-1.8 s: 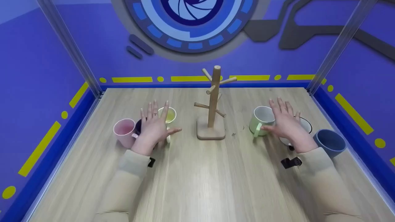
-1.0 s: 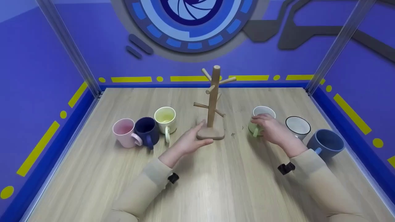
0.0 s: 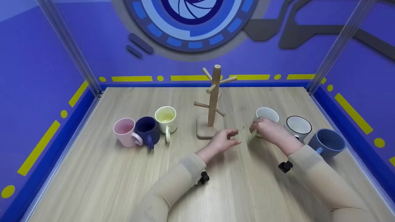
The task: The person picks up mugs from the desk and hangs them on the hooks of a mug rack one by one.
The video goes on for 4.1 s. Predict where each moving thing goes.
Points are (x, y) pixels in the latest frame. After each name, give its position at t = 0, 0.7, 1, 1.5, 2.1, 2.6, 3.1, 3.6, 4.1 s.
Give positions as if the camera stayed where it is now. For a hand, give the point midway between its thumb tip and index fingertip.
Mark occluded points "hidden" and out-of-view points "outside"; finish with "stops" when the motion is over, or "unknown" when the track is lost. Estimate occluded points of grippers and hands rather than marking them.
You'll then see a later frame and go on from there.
light green ribbed mug: (264, 121) (258, 135) (253, 140) (244, 136) (229, 128) (222, 128) (219, 128) (224, 128) (227, 127)
left hand: (241, 138) (253, 131) (250, 131) (240, 130) (220, 118) (214, 117) (210, 116) (228, 116) (231, 116)
right hand: (257, 134) (256, 126) (254, 128) (248, 132) (234, 123) (229, 122) (225, 121) (225, 123) (231, 108)

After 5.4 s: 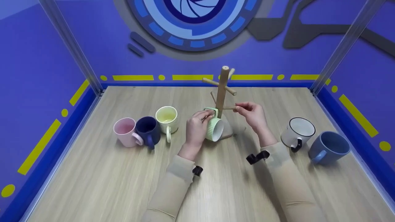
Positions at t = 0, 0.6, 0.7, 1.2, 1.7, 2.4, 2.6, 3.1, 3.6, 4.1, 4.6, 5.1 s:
light green ribbed mug: (214, 128) (208, 121) (207, 120) (205, 116) (205, 114) stops
white mug with black rim and handle: (298, 133) (298, 133) (298, 133) (298, 133) (298, 133) (298, 133) (298, 133) (298, 133) (298, 131) (296, 132) (288, 141) (269, 146)
left hand: (214, 116) (206, 108) (206, 106) (205, 102) (205, 100) (205, 100) (205, 100) (207, 105) (246, 126) (262, 142) (263, 140) (263, 138)
right hand: (238, 108) (233, 118) (230, 119) (222, 121) (220, 122) (247, 139) (271, 145) (295, 148) (296, 147) (288, 146) (292, 132) (274, 133)

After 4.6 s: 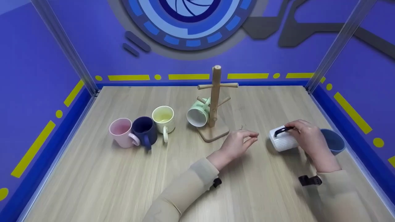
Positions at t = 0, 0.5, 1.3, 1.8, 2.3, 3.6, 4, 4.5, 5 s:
light green ribbed mug: (199, 114) (199, 114) (199, 114) (199, 114) (199, 114) (199, 114) (199, 114) (199, 114) (207, 103)
white mug with black rim and handle: (284, 139) (265, 144) (244, 137) (225, 133) (219, 130) (221, 128) (223, 128) (223, 128) (212, 127)
left hand: (260, 139) (260, 136) (236, 130) (216, 128) (209, 124) (219, 119) (220, 119) (219, 119) (208, 115)
right hand: (288, 130) (271, 131) (247, 133) (231, 129) (225, 124) (225, 119) (233, 99) (227, 101) (231, 109)

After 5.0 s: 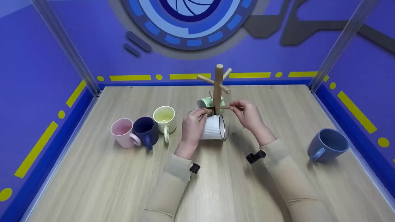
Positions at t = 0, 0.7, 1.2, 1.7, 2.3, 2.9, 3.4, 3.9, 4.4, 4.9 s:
light green ribbed mug: (207, 104) (229, 108) (231, 109) stops
white mug with black rim and handle: (213, 127) (207, 122) (203, 118) stops
steel blue mug: (328, 145) (328, 145) (328, 145) (328, 145) (328, 145) (328, 145) (330, 142) (332, 146) (303, 154) (282, 152)
left hand: (209, 115) (203, 106) (203, 102) (203, 101) (203, 102) (211, 106) (246, 127) (258, 138) (274, 141) (278, 143)
right hand: (232, 109) (226, 122) (218, 122) (223, 125) (263, 131) (308, 150) (313, 156) (308, 152) (301, 143) (285, 141)

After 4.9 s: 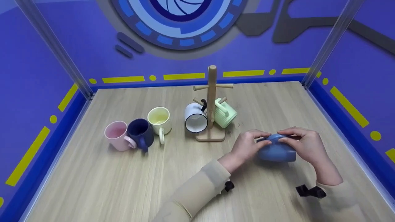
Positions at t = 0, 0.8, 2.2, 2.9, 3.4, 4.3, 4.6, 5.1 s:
steel blue mug: (276, 149) (258, 145) (219, 130) (215, 128) (214, 127) (210, 128) (210, 128) (202, 130)
left hand: (273, 140) (251, 136) (209, 125) (205, 123) (205, 123) (170, 130) (168, 138) (165, 138)
right hand: (280, 138) (267, 133) (233, 123) (230, 126) (227, 127) (226, 129) (229, 125) (213, 125)

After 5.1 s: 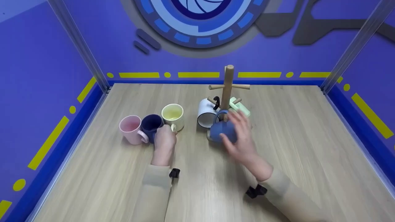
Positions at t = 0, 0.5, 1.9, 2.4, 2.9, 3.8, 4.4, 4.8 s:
pale yellow mug: (173, 117) (179, 123) (192, 127) (207, 113) (210, 112) (212, 112) stops
left hand: (177, 135) (172, 134) (180, 114) (198, 115) (200, 114) stops
right hand: (226, 126) (189, 134) (199, 130) (216, 112) (219, 109) (219, 110) (227, 108) (255, 91)

